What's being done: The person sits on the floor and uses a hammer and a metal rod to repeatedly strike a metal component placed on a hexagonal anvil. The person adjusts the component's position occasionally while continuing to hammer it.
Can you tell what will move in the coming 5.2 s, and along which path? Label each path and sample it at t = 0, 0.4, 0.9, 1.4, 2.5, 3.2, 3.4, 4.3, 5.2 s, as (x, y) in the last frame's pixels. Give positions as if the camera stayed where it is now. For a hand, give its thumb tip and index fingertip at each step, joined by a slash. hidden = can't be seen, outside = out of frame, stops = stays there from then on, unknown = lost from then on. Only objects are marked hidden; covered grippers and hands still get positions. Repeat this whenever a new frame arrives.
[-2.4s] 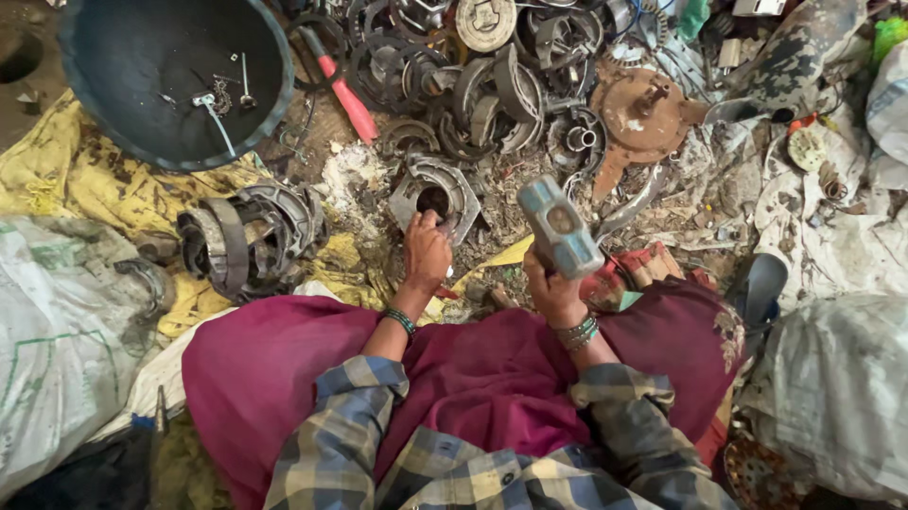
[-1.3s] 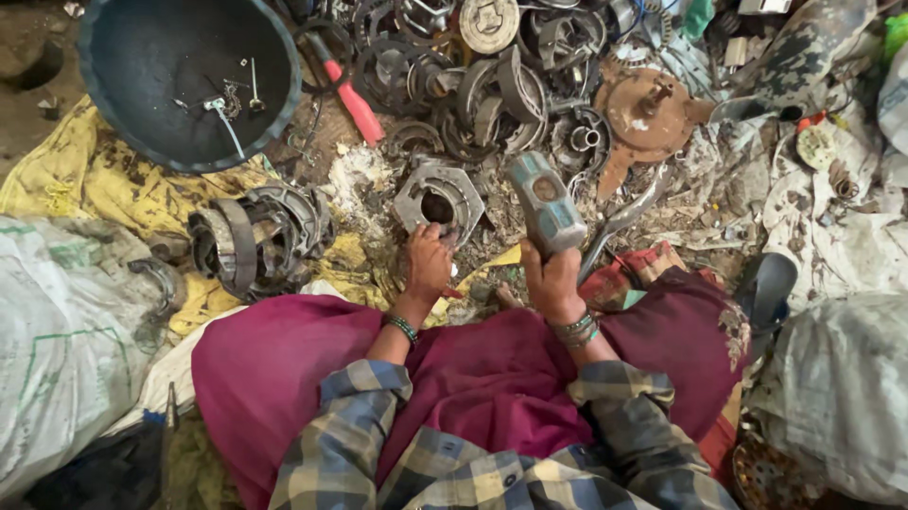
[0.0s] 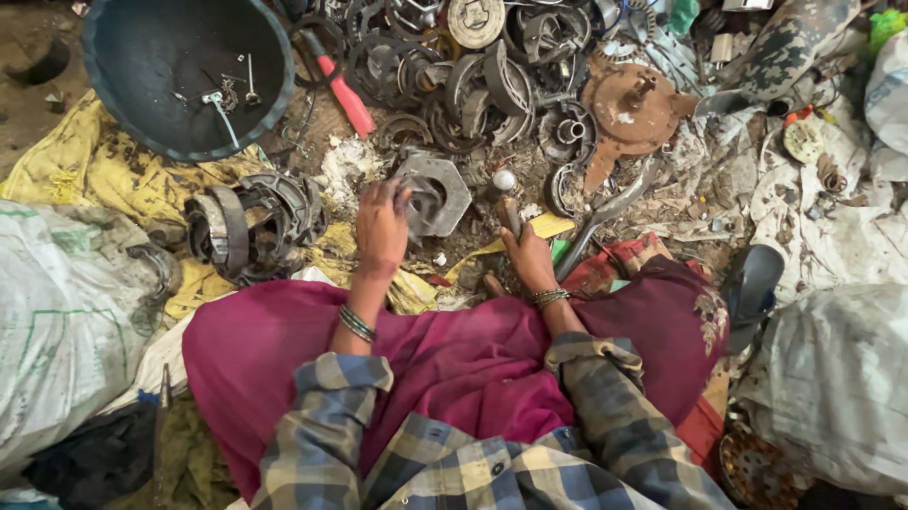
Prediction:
wooden-handled steel hammer: (509, 210) (508, 209) (505, 208) (504, 200) (503, 201) (526, 194) (495, 203) (532, 189) (489, 214)
curved metal brake shoe: (413, 195) (424, 162) (431, 176) (432, 179) (436, 186) (437, 181) stops
left hand: (408, 190)/(400, 183) (435, 157)/(425, 143) (452, 212)/(438, 184) (434, 223)/(437, 215) (439, 226)/(439, 224) (450, 225)/(445, 204) (449, 222)/(445, 213) (453, 220)/(444, 204) (443, 221)/(440, 210)
right hand: (504, 230)/(522, 235) (502, 230)/(519, 234) (498, 230)/(516, 235) (495, 222)/(510, 230) (495, 225)/(508, 229) (521, 220)/(527, 216) (490, 225)/(508, 223) (524, 213)/(528, 216) (492, 234)/(512, 228)

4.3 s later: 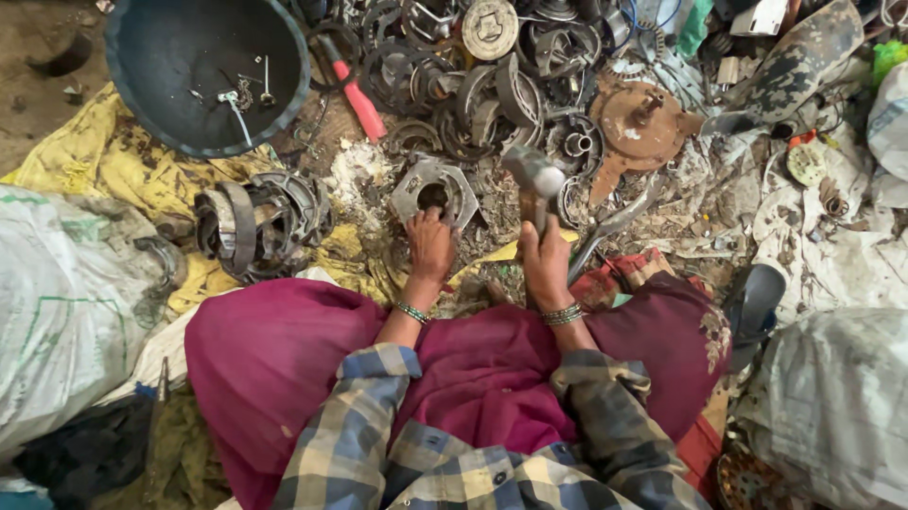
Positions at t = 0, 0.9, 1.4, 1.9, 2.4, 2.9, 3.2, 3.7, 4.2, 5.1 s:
wooden-handled steel hammer: (536, 203) (493, 226) (499, 221) (506, 215) (498, 216) (496, 221) (528, 209) (525, 210) (513, 214) (534, 216)
right hand: (528, 225)/(532, 229) (496, 246)/(515, 240) (497, 239)/(513, 236) (502, 233)/(516, 236) (497, 236)/(514, 238) (496, 238)/(514, 237) (524, 233)/(530, 230) (522, 235)/(529, 232) (505, 231)/(516, 237) (519, 240)/(523, 234)

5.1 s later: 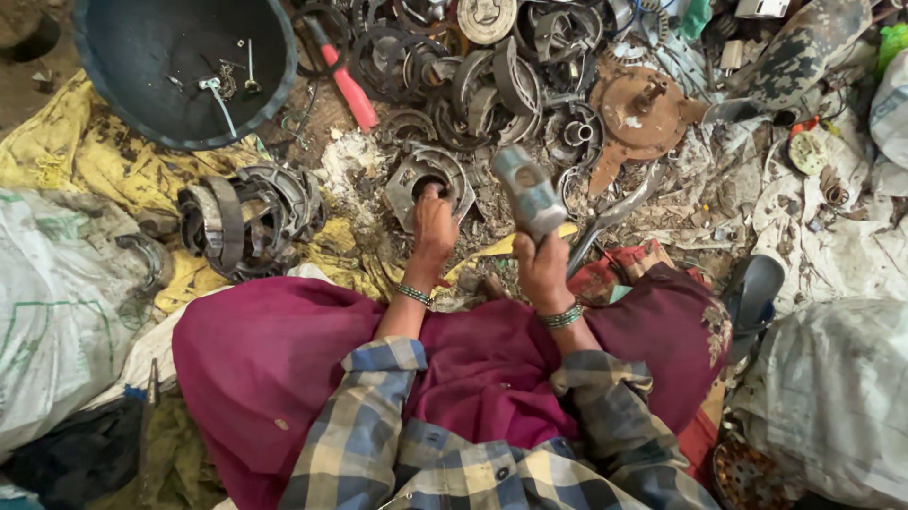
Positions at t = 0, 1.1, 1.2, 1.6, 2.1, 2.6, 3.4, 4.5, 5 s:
wooden-handled steel hammer: (532, 210) (544, 215) (511, 219) (532, 193) (542, 195) (543, 191) (550, 196) (542, 197) (542, 197)
left hand: (454, 218)/(447, 209) (457, 219)/(449, 204) (457, 214)/(448, 199) (452, 217)/(448, 187) (456, 228)/(457, 199) (463, 245)/(468, 213) (457, 338)/(458, 334) (445, 350)/(437, 340) (452, 343)/(439, 325)
right hand: (517, 234)/(521, 228) (526, 237)/(521, 236) (508, 240)/(524, 222) (532, 217)/(538, 231) (547, 208)/(556, 208) (548, 220)/(559, 212) (533, 288)/(547, 278) (491, 379)/(496, 375) (492, 376)/(500, 370)

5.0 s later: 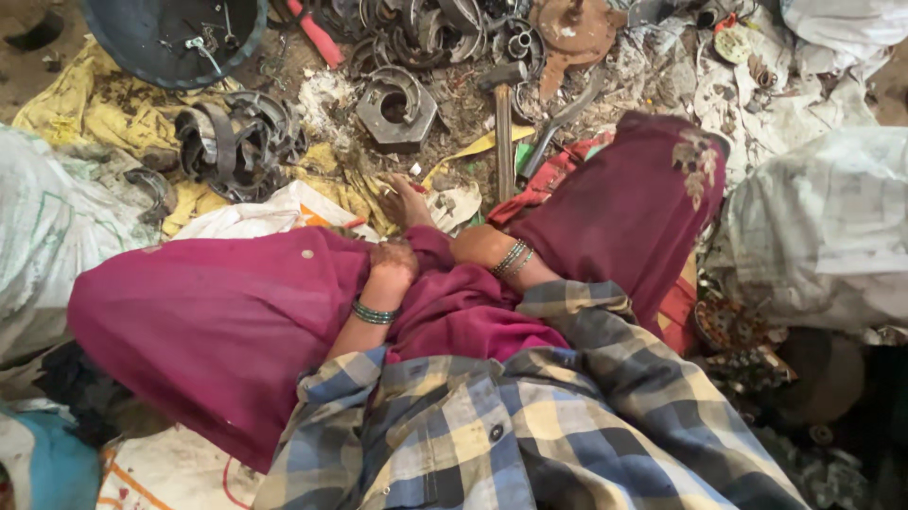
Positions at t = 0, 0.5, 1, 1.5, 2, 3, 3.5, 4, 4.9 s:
long curved metal rod: (560, 119) (560, 119) (551, 111) (548, 106) (517, 134) (393, 64) (401, 60) (410, 51) (411, 74)
curved metal brake shoe: (404, 86) (404, 86) (384, 86) (394, 86) (338, 102) (351, 97) (357, 103) stops
left hand: (424, 243)/(411, 235) (438, 194)/(425, 185) (416, 98)/(380, 79) (389, 96)/(383, 85) (345, 91)/(345, 93) (361, 104)/(353, 81) (363, 105)/(364, 88) (362, 87)/(366, 89) (360, 78)/(364, 86)
right hand: (463, 260)/(470, 256) (491, 153)/(492, 149) (506, 128)/(526, 122) (511, 118)/(547, 111) (525, 91)/(523, 94) (419, 125)/(427, 116) (421, 119)/(430, 115) (427, 114)/(443, 100) (427, 118)/(439, 112)

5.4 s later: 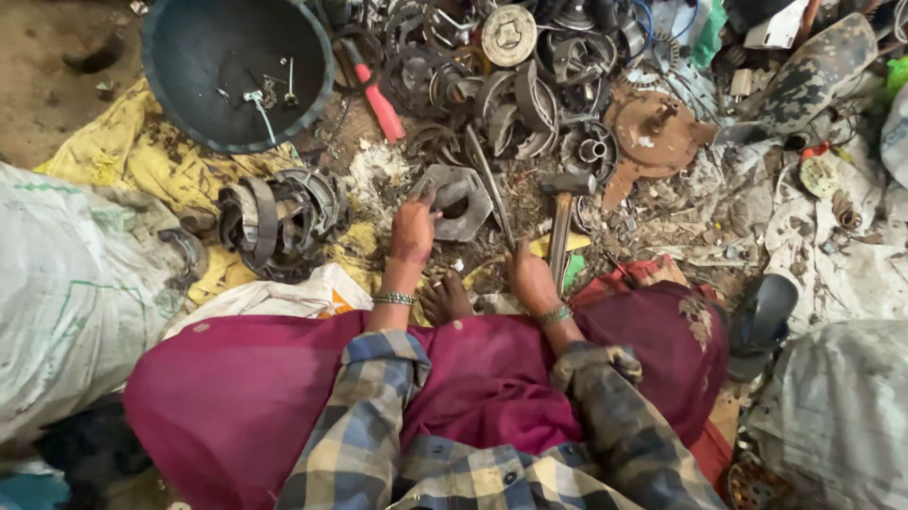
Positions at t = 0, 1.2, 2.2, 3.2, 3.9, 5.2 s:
long curved metal rod: (491, 188) (552, 169) (585, 207) (584, 218) (486, 179) (505, 166)
right hand: (499, 243)/(516, 236) (510, 234)/(523, 228) (515, 240)/(523, 237) (517, 235)/(527, 232) (503, 243)/(514, 236) (501, 240)/(512, 234)

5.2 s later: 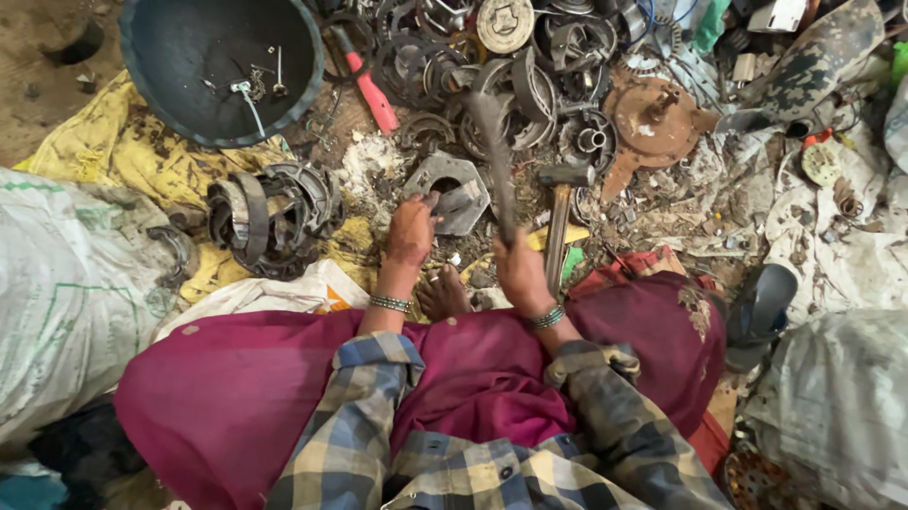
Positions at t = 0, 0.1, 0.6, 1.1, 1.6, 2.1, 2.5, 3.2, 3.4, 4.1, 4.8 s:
long curved metal rod: (499, 167) (468, 179) (474, 180) (470, 184) (490, 170) (491, 159) (478, 176) (534, 141) (469, 173) (536, 141) (460, 178)

